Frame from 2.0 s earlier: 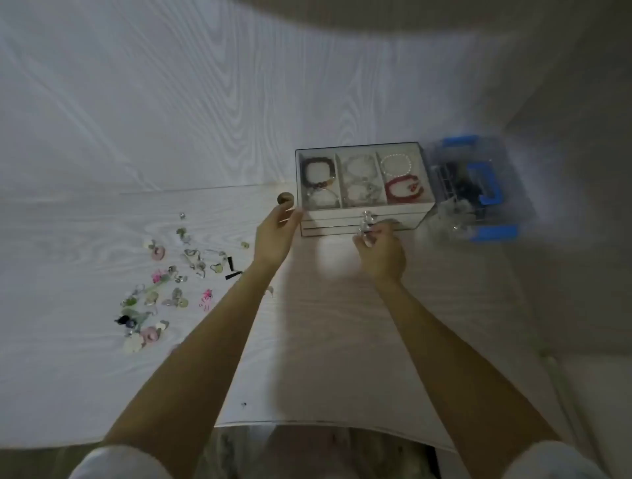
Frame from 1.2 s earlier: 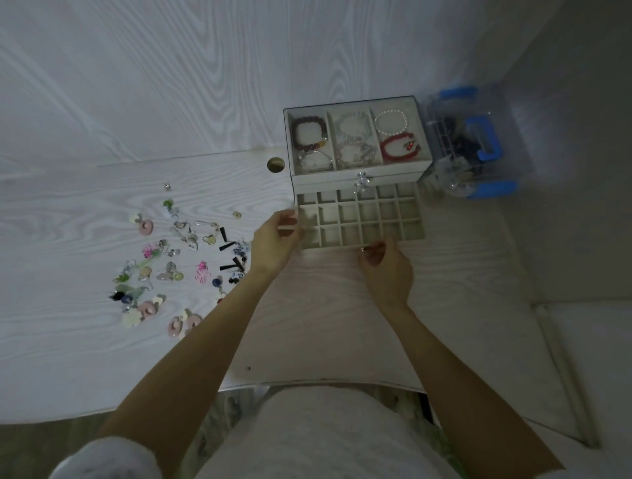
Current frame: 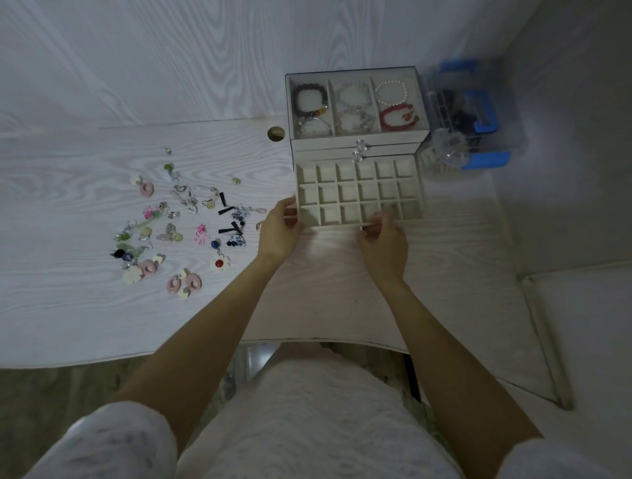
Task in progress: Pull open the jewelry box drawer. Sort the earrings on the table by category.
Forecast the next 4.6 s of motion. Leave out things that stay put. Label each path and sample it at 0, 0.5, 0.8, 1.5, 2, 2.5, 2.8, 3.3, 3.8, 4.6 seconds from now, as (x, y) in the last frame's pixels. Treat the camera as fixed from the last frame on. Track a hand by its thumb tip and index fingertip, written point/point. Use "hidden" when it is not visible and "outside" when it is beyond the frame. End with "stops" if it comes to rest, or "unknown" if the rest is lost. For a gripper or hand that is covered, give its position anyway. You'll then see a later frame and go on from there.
pink hoop earring with cream stud: (175, 283) (175, 283) (176, 286) (180, 293) (271, 284) (282, 282) (284, 280) stops
pink hoop earring with cream stud: (193, 283) (193, 283) (194, 286) (196, 290) (302, 288) (296, 283) (298, 282) stops
pink hoop earring with cream heart: (145, 188) (145, 188) (145, 188) (145, 188) (145, 188) (145, 188) (145, 188) (145, 188) (175, 227) (227, 296)
pink hoop earring with cream heart: (149, 266) (149, 266) (149, 266) (149, 266) (149, 266) (149, 266) (149, 266) (149, 266) (189, 275) (254, 290)
left hand: (304, 219)/(294, 200) (285, 226)/(282, 208) (188, 285)/(180, 266) (184, 299)/(168, 297) (266, 295)/(272, 283) (273, 294)/(279, 272) (234, 283)/(238, 272) (119, 224)/(118, 209) (138, 193)/(142, 191) (227, 299)/(228, 279)
right hand: (359, 231)/(368, 223) (354, 243)/(369, 221) (291, 276)/(284, 267) (199, 291)/(198, 280) (293, 297)/(298, 271) (300, 296)/(291, 273) (282, 285)/(280, 268) (159, 273)/(157, 261) (174, 257)/(173, 257) (246, 288)/(256, 276)

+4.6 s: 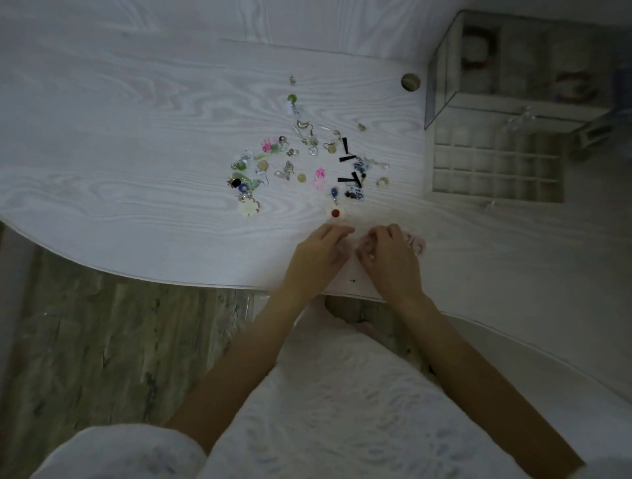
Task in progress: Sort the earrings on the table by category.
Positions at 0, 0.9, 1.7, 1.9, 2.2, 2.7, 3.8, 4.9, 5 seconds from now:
pink hoop earring with cream heart: (344, 248) (367, 254) stops
pink hoop earring with cream heart: (368, 248) (380, 252) stops
black ribbon earring with blue beads: (353, 183) (353, 183) (353, 180) (352, 180) (346, 181) (383, 181) (459, 260) (455, 262) (455, 262)
black ribbon earring with blue beads: (350, 157) (350, 157) (351, 162) (353, 165) (364, 139) (425, 191) (469, 255) stops
left hand: (345, 252)/(349, 232) (355, 207)/(351, 195) (349, 195)/(337, 184) (347, 195)/(337, 190) (346, 184)/(338, 182) (393, 178)/(387, 179) (452, 264)/(457, 245) (274, 199)/(246, 187) (267, 200)/(234, 189)
right hand: (363, 244)/(371, 234) (395, 197)/(390, 184) (369, 161)/(352, 149) (367, 156)/(355, 150) (370, 139)/(370, 135) (439, 187)/(427, 176) (467, 263)/(475, 240) (330, 213)/(327, 191) (330, 215)/(329, 201)

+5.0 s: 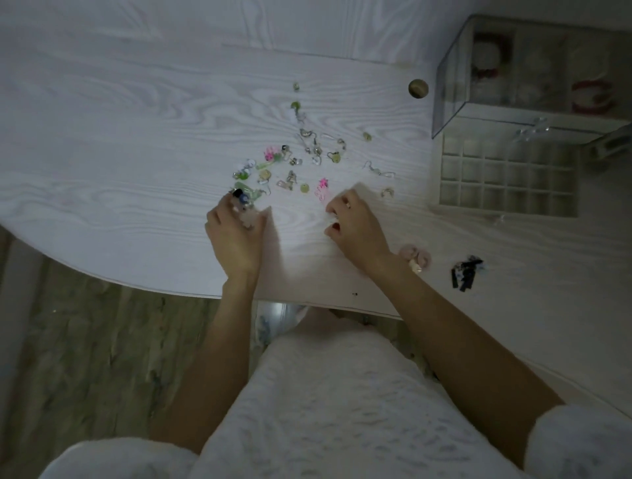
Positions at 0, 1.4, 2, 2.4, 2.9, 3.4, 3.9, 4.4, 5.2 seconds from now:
white flower earring with blue bead: (248, 213) (329, 262) (326, 269) (322, 275) stops
white flower earring with red center and blue bead: (335, 223) (339, 264) (335, 268) stops
bright pink earring: (270, 154) (270, 154) (270, 154) (270, 154) (265, 146) (266, 147) (265, 154) (276, 237) (275, 245)
bright pink earring: (322, 189) (322, 189) (322, 189) (322, 189) (326, 190) (329, 195) (333, 199) (315, 226) (284, 244)
left hand: (267, 211)/(234, 199) (327, 269)/(333, 255) (321, 268)/(319, 249) (258, 184)/(258, 172) (273, 150)/(271, 142) (264, 148)/(262, 148) (261, 148)/(259, 148) (285, 247)/(287, 225) (272, 246)/(271, 224)
right hand: (332, 226)/(331, 211) (348, 273)/(339, 250) (342, 264)/(337, 242) (321, 188)/(317, 167) (326, 196)/(327, 187) (331, 195)/(326, 187) (331, 196)/(328, 192) (318, 228)/(310, 210) (286, 247)/(276, 232)

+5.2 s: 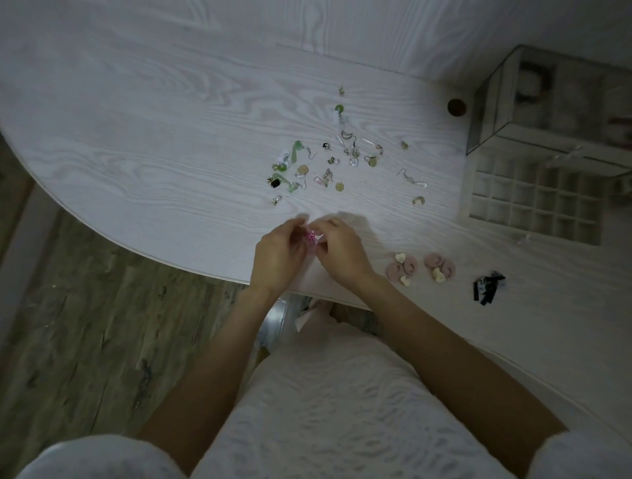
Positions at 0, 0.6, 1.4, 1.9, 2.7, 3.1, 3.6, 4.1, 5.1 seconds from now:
small yellow round earring: (340, 187) hidden hidden (354, 220) (355, 233) stops
small yellow round earring: (371, 161) hidden hidden (369, 225) (360, 230) (365, 227) stops
pale green leaf earring: (289, 185) (289, 185) (289, 185) (289, 185) (289, 185) (291, 184) (292, 183) (295, 182) (264, 241)
pale green leaf earring: (296, 151) (296, 151) (296, 151) (296, 151) (296, 151) (296, 151) (296, 150) (317, 142) (270, 238)
left hand: (303, 238)/(304, 217) (338, 192)/(340, 179) (340, 186)/(340, 183) (356, 220)/(352, 215) (349, 236)/(357, 224) (301, 199)/(302, 187) (277, 179)/(278, 183) (299, 186)/(292, 183) (261, 250)/(262, 228)
right hand: (317, 240)/(308, 225) (375, 178)/(363, 160) (376, 172)/(374, 176) (376, 228)/(372, 223) (366, 236)/(361, 226) (360, 185)/(353, 179) (312, 140)/(304, 135) (329, 138)/(327, 140) (279, 241)/(265, 224)

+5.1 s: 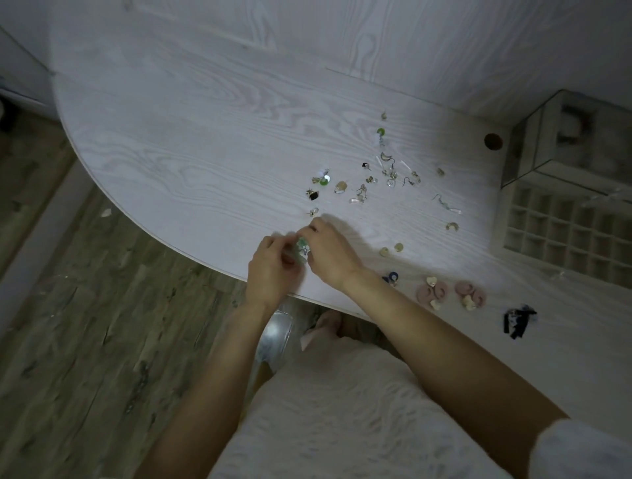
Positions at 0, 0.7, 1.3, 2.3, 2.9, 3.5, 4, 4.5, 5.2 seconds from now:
pale green leaf earring: (298, 250) (308, 260) stops
pale green leaf earring: (304, 248) (314, 259) stops
green bead earring with white petals: (325, 179) (325, 179) (325, 179) (329, 178) (363, 186) (390, 218) (379, 222) (386, 223) (386, 223)
green bead earring with white petals: (381, 134) (381, 134) (381, 134) (345, 167) (404, 194) (408, 226) (385, 223) (392, 227) (392, 227)
left hand: (294, 259)/(297, 237) (298, 268)/(304, 245) (325, 177)/(322, 162) (328, 179)/(330, 168) (361, 190)/(369, 181) (378, 228)/(387, 211) (368, 231)/(375, 216) (377, 228)/(384, 209) (356, 199)/(360, 194)
right hand: (312, 252)/(300, 234) (321, 259)/(313, 238) (370, 169)/(361, 152) (355, 159)/(349, 158) (407, 195)/(408, 194) (411, 234)/(409, 220) (389, 230)/(386, 222) (405, 223)/(407, 205) (442, 206)/(441, 199)

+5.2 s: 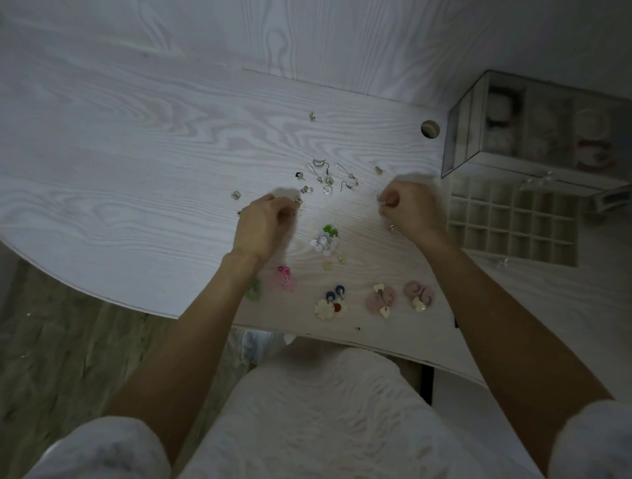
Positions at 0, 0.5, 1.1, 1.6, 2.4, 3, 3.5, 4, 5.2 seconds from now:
pale pink drop hook earring: (293, 206) (339, 236) (378, 257) (377, 260) stops
pale pink drop hook earring: (381, 201) (387, 236) (388, 256) (387, 260) stops
small silver hook earring: (329, 179) (329, 179) (329, 179) (329, 179) (329, 179) (329, 179) (329, 179) (317, 168) (367, 217)
small silver hook earring: (351, 181) (351, 181) (351, 181) (351, 181) (351, 181) (350, 179) (350, 178) (358, 186) (377, 223)
left hand: (291, 214)/(295, 207) (349, 235)/(352, 229) (373, 269)/(377, 251) (376, 266)/(382, 252) (274, 203)/(266, 195) (286, 203)/(287, 196) (312, 175)/(312, 171) (305, 167)/(309, 163) (353, 221)/(368, 205)
right hand: (384, 207)/(382, 199) (383, 235)/(384, 234) (393, 266)/(391, 249) (390, 269)/(387, 254) (301, 202)/(289, 196) (347, 176)/(339, 164) (349, 159)/(350, 162) (361, 173)/(363, 170) (379, 220)/(378, 215)

